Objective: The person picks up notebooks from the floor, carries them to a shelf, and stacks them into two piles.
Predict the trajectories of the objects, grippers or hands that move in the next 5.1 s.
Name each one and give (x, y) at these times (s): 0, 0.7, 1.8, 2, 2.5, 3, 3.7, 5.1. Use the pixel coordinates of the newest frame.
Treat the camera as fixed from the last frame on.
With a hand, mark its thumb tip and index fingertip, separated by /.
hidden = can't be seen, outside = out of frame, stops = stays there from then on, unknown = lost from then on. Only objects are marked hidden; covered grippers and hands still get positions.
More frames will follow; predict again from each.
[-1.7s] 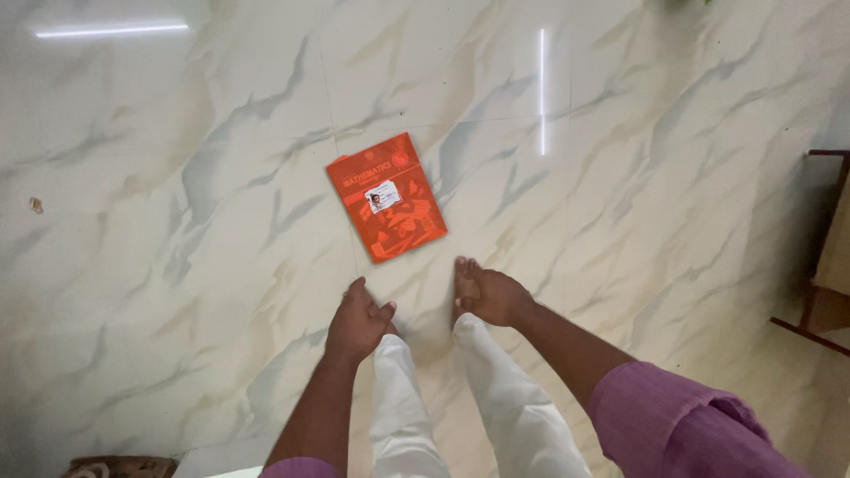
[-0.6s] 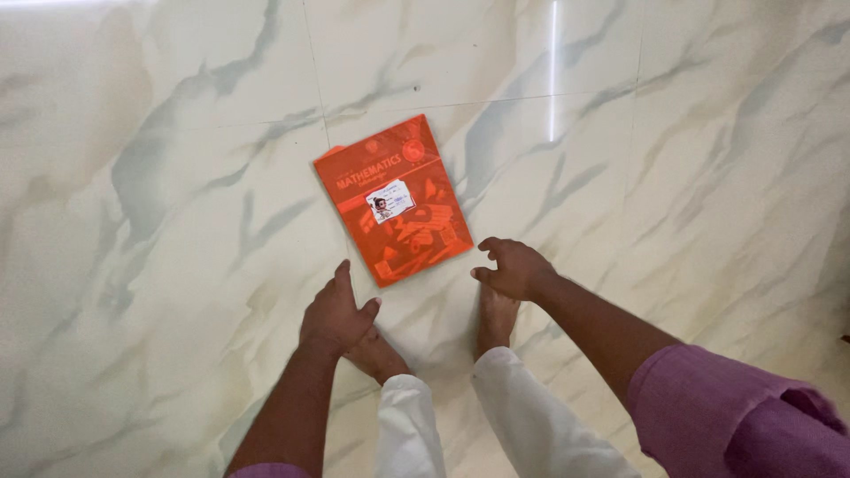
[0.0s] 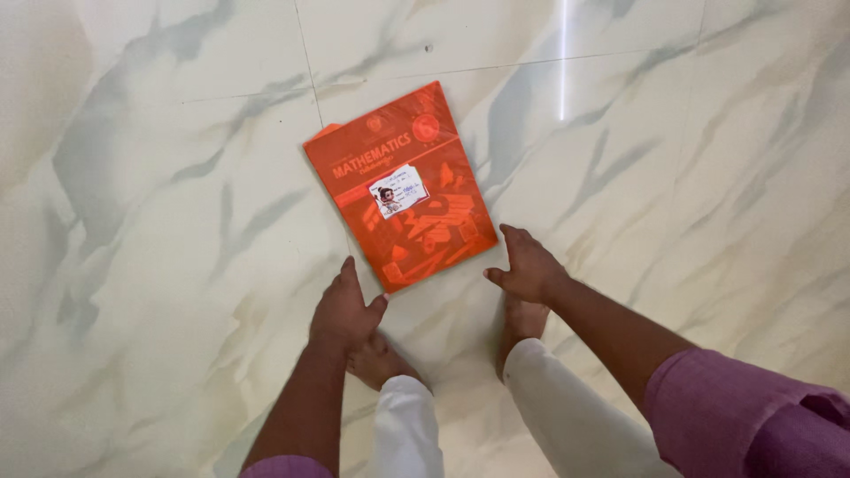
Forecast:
orange mathematics notebook: (401, 189) (400, 186) (444, 163) (463, 140) hidden hidden hidden hidden
left hand: (384, 299)/(345, 260) (389, 271)/(377, 266) (414, 256)/(408, 231) (410, 251)/(409, 222) (463, 309)/(453, 211) unknown
right hand: (489, 274)/(507, 225) (486, 254)/(499, 220) (511, 252)/(518, 233) (542, 247)/(546, 241) (751, 298)/(672, 274) unknown

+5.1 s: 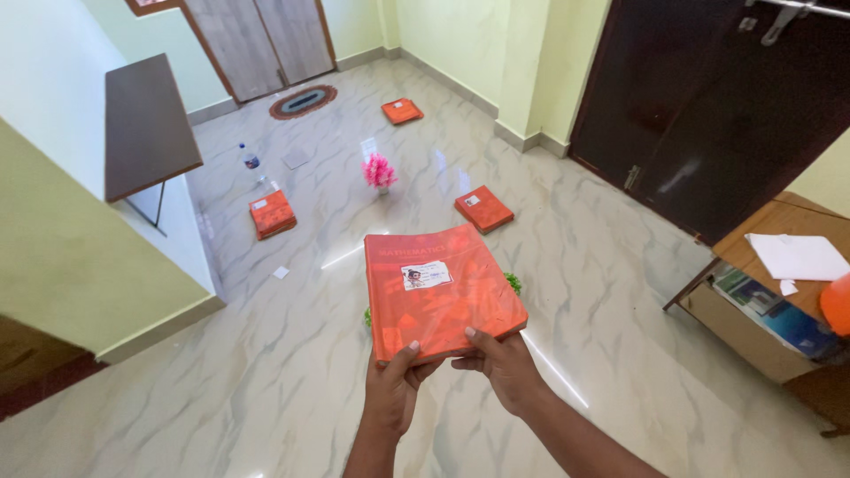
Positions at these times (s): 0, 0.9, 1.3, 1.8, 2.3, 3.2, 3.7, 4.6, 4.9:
orange mathematics notebook: (438, 289) (573, 251) (679, 272) (804, 320) outside outside outside outside outside
left hand: (412, 340)/(411, 317) (522, 295)/(527, 274) (616, 306)/(620, 286) (722, 344)/(725, 326) (791, 330)/(801, 320) outside outside outside outside
right hand: (471, 328)/(469, 312) (589, 316)/(591, 298) (696, 338)/(693, 321) (824, 397)/(825, 383) outside outside outside outside outside

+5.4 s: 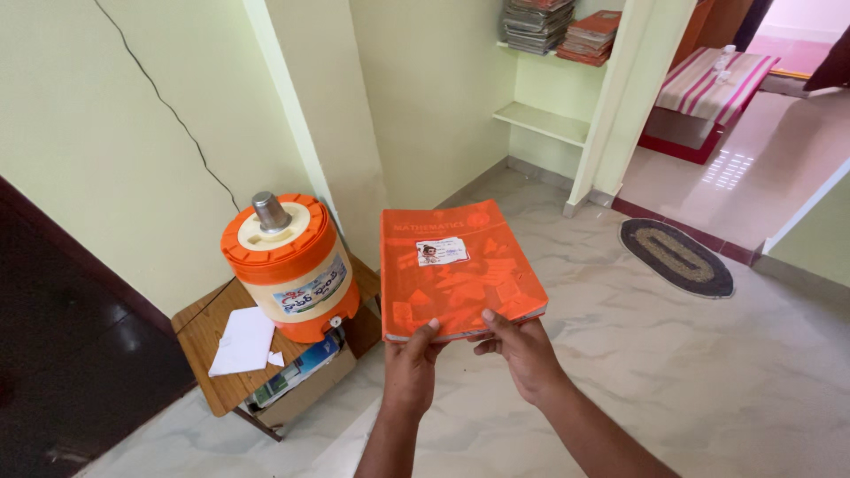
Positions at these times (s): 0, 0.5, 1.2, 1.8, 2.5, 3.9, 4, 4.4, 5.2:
orange mathematics notebook: (454, 267) (460, 258) (487, 226) (524, 209) (593, 210) (626, 156) (623, 151) (615, 121) (611, 86)
left hand: (431, 322)/(422, 297) (435, 306)/(429, 283) (450, 267)/(453, 247) (492, 246)/(493, 223) (550, 246)/(553, 225) (584, 187)/(590, 171) (582, 182)/(588, 167) (575, 153)/(580, 139) (572, 117)/(578, 104)
right hand: (491, 311)/(482, 304) (491, 301)/(484, 294) (508, 270)/(502, 263) (544, 250)/(541, 244) (611, 256)/(611, 248) (638, 197)/(648, 191) (636, 190)/(644, 185) (629, 160)/(634, 155) (626, 116)/(635, 112)

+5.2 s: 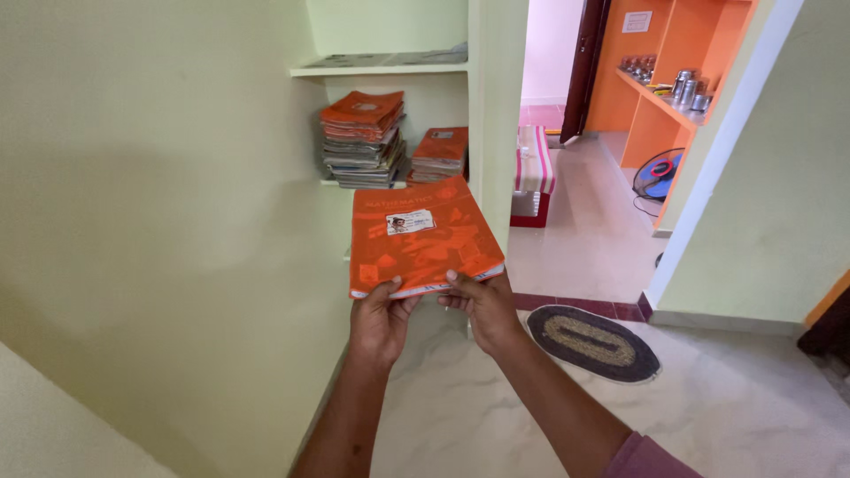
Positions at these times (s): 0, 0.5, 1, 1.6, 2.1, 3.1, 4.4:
orange mathematics notebook: (421, 236) (404, 215) (363, 176) (347, 143) (329, 119) (323, 97) (320, 81)
left hand: (393, 279)/(393, 257) (377, 257)/(377, 235) (341, 212)/(341, 196) (330, 176)/(331, 164) (310, 148)/(314, 138) (297, 110)/(284, 111) (315, 103)/(301, 90)
right hand: (451, 271)/(455, 256) (436, 250)/(441, 238) (392, 205)/(393, 200) (374, 166)/(373, 164) (351, 140)/(349, 141) (329, 127)/(357, 104) (324, 104)/(346, 91)

